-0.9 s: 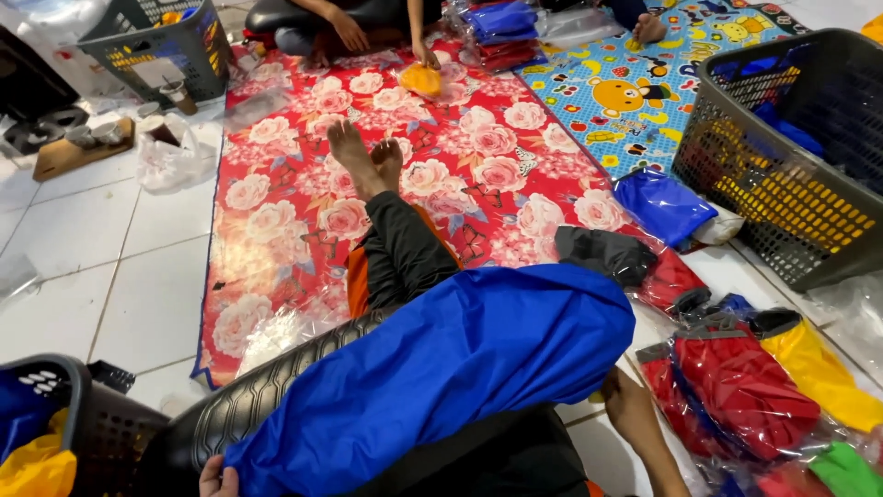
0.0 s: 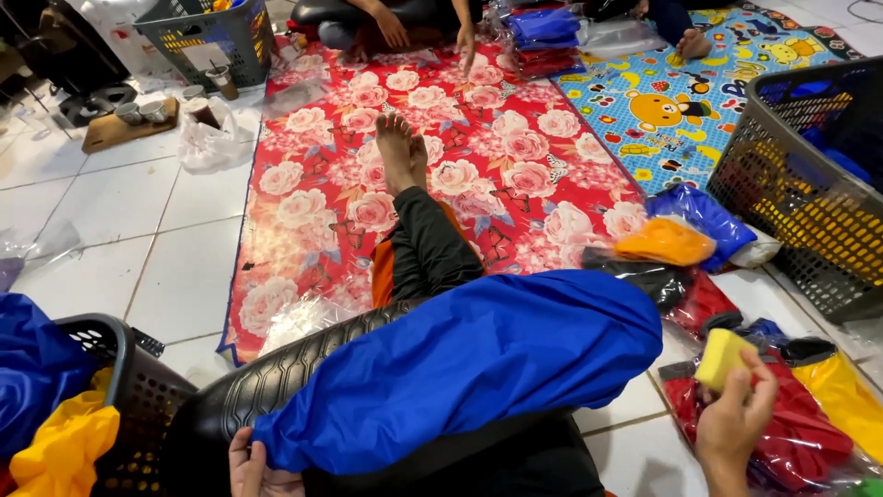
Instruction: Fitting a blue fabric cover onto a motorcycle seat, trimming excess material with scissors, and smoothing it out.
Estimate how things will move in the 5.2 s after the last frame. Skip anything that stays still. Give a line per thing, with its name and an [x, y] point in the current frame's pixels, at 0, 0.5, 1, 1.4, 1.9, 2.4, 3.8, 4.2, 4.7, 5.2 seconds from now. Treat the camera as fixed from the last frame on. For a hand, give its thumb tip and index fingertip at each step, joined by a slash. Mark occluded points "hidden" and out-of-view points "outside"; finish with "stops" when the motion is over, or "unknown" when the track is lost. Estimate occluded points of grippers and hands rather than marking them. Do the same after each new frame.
blue fabric seat cover: [462, 362] [465, 355] [468, 354] [468, 357] [476, 348] [478, 347] [457, 372] [463, 369] [463, 359] [468, 363]
yellow sponge: [723, 359] [662, 366] [653, 372] [447, 378] [423, 361] [341, 422] [665, 343] [722, 340] [702, 349] [688, 363]
left hand: [256, 447]/[251, 427] [255, 443]/[250, 423] [254, 451]/[247, 430] [262, 451]/[255, 430] [269, 464]/[263, 428] [262, 469]/[258, 433] [240, 474]/[230, 458] [241, 471]/[235, 452] stops
right hand: [733, 372]/[735, 352] [677, 375]/[678, 358] [671, 370]/[660, 362] [477, 397]/[462, 380] [457, 384]/[431, 367] [384, 440]/[349, 424] [664, 367]/[667, 352] [712, 363]/[731, 331] [709, 369]/[717, 342] [690, 386]/[706, 360]

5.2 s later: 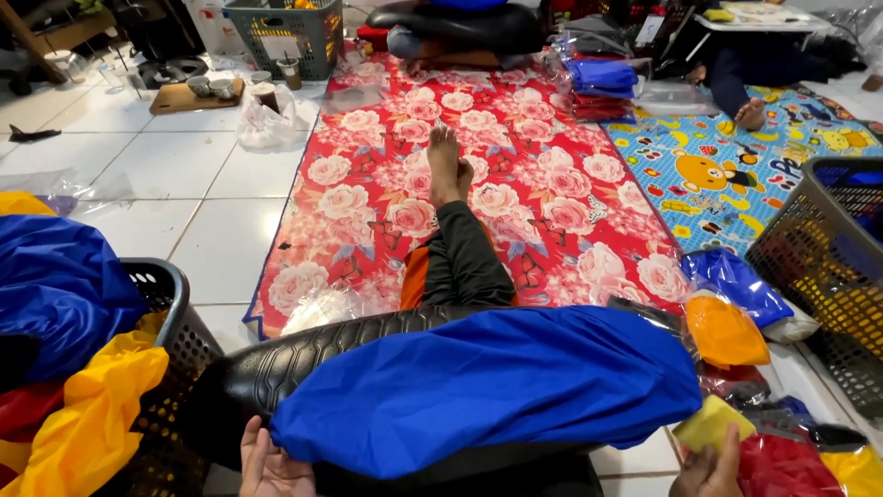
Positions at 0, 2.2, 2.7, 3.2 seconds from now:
yellow sponge: [712, 427] [731, 390] [666, 459] [637, 496]
right hand: [708, 452]/[728, 429] [740, 379]/[722, 364] [669, 488]/[660, 459] [720, 409]/[654, 391]

